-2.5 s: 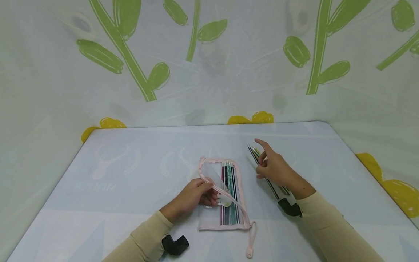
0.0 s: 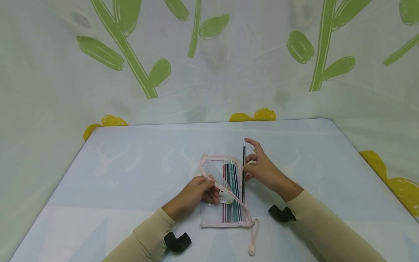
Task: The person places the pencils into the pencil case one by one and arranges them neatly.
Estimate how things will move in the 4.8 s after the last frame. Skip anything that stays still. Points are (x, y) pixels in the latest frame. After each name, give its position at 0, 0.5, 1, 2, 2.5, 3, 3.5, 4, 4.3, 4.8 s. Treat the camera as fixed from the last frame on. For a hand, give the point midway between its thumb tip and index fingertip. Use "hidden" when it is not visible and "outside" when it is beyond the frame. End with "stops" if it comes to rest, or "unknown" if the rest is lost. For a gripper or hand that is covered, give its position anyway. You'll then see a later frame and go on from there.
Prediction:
black striped pencil: (244, 174) (237, 178) (235, 185) (236, 191) stops
right hand: (243, 153) (234, 156) (231, 163) (230, 167) (237, 166) (254, 159) (258, 157) stops

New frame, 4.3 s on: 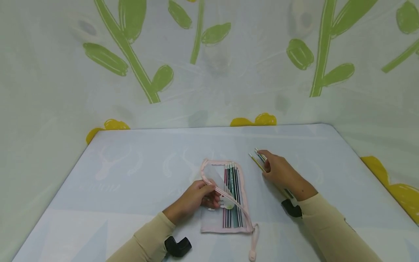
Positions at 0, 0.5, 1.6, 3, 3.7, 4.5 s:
yellow pencil: (269, 177) (268, 178) (264, 167) (252, 170) (244, 177) (240, 191)
right hand: (260, 162) (260, 163) (259, 149) (253, 150) (244, 157) (236, 169)

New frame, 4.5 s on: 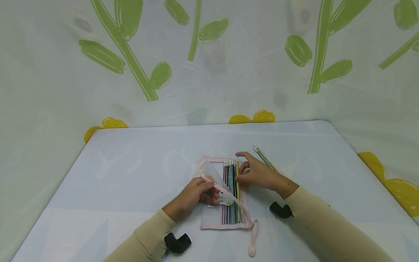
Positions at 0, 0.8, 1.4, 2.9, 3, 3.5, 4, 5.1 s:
teal striped pencil: (272, 169) (272, 169) (272, 169) (272, 169) (272, 169) (272, 170) (272, 171) (268, 177)
right hand: (235, 167) (230, 170) (230, 167) (258, 157) (259, 157) (260, 158) (260, 158) (258, 161)

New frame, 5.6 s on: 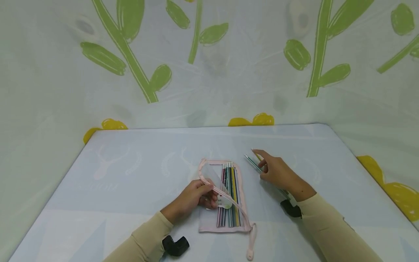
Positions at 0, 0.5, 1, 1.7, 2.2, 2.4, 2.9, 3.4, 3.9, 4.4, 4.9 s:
teal striped pencil: (266, 178) (265, 175) (261, 172) (255, 170) (250, 171) (248, 172) (246, 174) (242, 177) (240, 181) (238, 187) (237, 191)
right hand: (256, 162) (256, 159) (256, 153) (257, 148) (253, 150) (251, 150) (247, 154) (243, 158) (239, 161) (236, 165) (233, 168)

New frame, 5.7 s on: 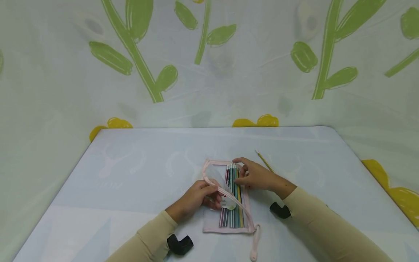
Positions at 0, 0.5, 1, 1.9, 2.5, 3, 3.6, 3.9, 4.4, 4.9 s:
yellow pencil: (274, 173) (274, 173) (274, 173) (274, 173) (274, 174) (274, 174) (273, 175) (272, 173) (270, 170) (263, 169)
right hand: (232, 171) (234, 169) (244, 163) (261, 158) (265, 159) (265, 161) (265, 163) (265, 160) (264, 153) (262, 150)

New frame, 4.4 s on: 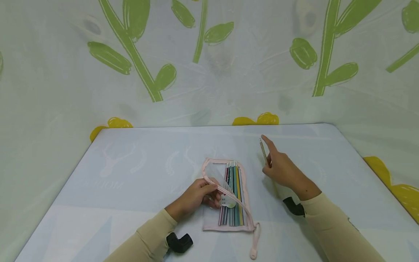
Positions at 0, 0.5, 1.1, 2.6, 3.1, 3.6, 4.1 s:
yellow pencil: (269, 168) (262, 167) (258, 168) (242, 177) (241, 182) (239, 191) (236, 194)
right hand: (263, 151) (262, 148) (258, 148) (243, 159) (240, 164) (236, 170) (232, 173)

